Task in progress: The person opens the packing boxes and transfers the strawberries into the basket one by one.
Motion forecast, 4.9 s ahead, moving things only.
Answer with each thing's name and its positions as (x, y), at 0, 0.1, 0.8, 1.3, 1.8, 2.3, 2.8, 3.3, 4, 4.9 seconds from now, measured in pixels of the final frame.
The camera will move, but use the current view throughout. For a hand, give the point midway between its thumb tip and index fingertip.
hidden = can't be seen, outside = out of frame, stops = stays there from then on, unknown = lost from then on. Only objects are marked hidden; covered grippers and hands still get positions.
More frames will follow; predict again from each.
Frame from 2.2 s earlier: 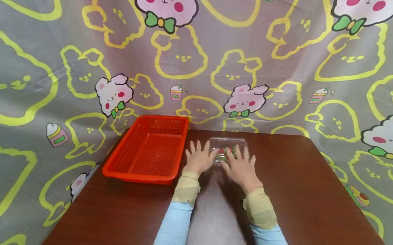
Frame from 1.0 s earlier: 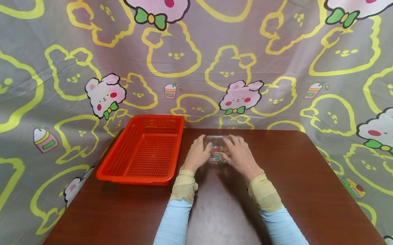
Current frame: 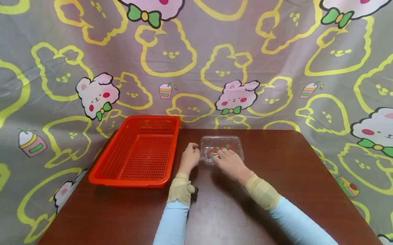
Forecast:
left hand: (198, 147) (198, 149) (201, 152) (202, 153) (202, 154) (202, 154) (202, 155) (204, 156) (203, 159) (204, 161)
right hand: (219, 159) (219, 159) (218, 160) (216, 160) (217, 161) (215, 161) (214, 161) (217, 160) (216, 158) (217, 147)

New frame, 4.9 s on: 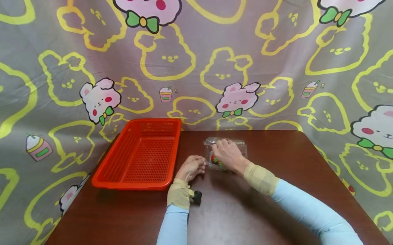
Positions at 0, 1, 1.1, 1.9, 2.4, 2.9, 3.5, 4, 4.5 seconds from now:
clear plastic clamshell box: (226, 154) (227, 149) stops
left hand: (205, 162) (207, 164) (207, 164) (208, 162) (207, 162) (202, 154) (204, 146) (190, 150) (158, 149)
right hand: (218, 148) (220, 128) (219, 128) (220, 124) (225, 133) (231, 134) (230, 138) (223, 139) (221, 148)

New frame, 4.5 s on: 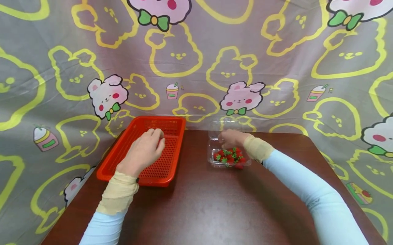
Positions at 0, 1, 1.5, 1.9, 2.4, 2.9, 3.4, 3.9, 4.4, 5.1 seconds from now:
red strawberry with green leaves: (222, 153) (221, 153) (222, 152) (220, 147) (213, 136) (201, 127) (182, 118) (158, 116) hidden hidden
left hand: (161, 142) (101, 159) (108, 159) (106, 160) (109, 159) (110, 156) stops
right hand: (223, 146) (222, 154) (223, 154) (222, 150) (215, 139) (202, 130) (180, 121) (157, 119) (148, 123) (142, 143)

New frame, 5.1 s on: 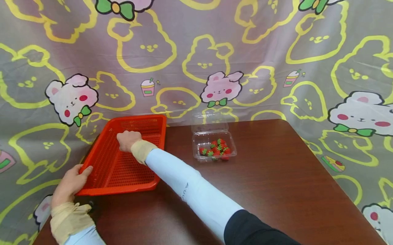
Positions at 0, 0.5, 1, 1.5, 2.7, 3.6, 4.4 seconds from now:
right hand: (120, 147) (125, 152) (125, 142) (123, 125) (185, 105) (199, 145) (200, 144)

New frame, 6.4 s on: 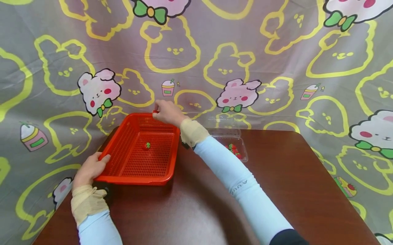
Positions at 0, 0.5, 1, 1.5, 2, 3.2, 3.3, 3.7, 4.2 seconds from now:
red strawberry with green leaves: (155, 112) (146, 116) (138, 129) hidden hidden (141, 152) stops
right hand: (154, 114) (146, 117) (136, 130) (133, 144) (137, 150) (141, 114) (143, 112) (161, 106) (190, 108)

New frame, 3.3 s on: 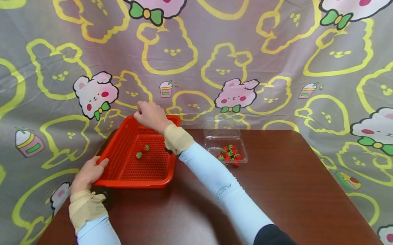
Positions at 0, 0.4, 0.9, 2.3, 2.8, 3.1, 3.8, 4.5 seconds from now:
red strawberry with green leaves: (220, 158) hidden hidden (222, 159) (218, 152) (216, 148) (211, 138) (190, 130)
right hand: (141, 114) (159, 108) (189, 110) (218, 158) (219, 157) (216, 154) (207, 139) (188, 133)

